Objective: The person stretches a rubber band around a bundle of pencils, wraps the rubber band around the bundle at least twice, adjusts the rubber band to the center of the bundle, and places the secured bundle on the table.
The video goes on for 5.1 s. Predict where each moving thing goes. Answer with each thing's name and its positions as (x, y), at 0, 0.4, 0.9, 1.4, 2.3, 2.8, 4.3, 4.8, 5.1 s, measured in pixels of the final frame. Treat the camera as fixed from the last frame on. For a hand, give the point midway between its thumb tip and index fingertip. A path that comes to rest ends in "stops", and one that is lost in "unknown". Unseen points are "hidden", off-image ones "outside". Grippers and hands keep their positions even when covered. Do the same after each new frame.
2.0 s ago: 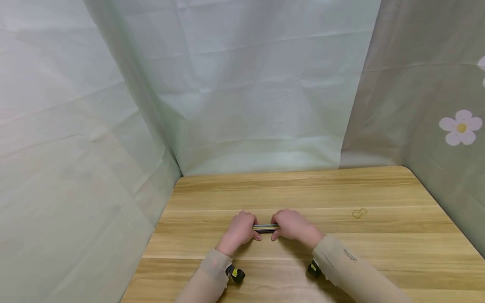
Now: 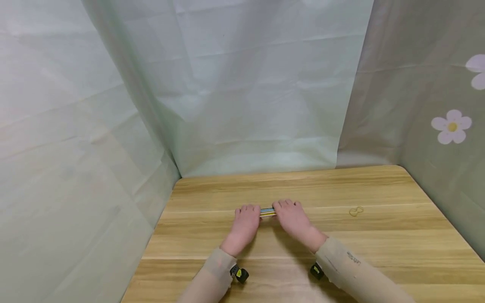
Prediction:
right hand: (266, 214) (277, 215) (277, 213) (274, 211) (275, 209) (276, 213) stops

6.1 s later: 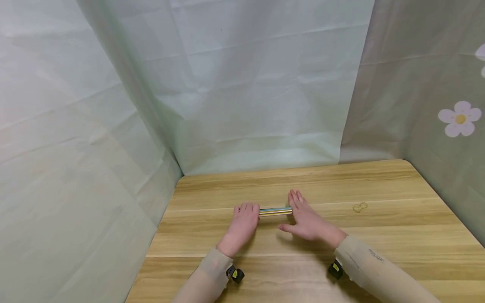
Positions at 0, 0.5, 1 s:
right hand: (277, 210) (298, 206) (338, 199)

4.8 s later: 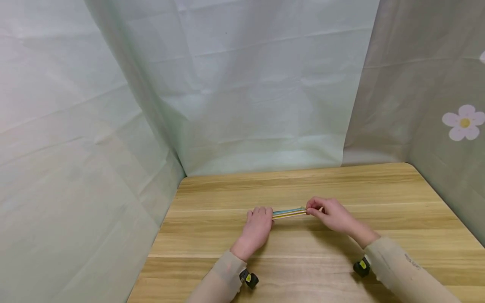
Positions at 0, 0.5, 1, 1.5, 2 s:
bundle of colored pencils: (281, 214) (280, 211) (279, 209) (289, 209) (270, 196)
yellow rubber band: (303, 210) (302, 209) (299, 209) (293, 214) (281, 204)
left hand: (263, 220) (263, 219) (265, 217) (272, 216) (257, 208)
right hand: (300, 212) (299, 216) (293, 217) (282, 225) (283, 217)

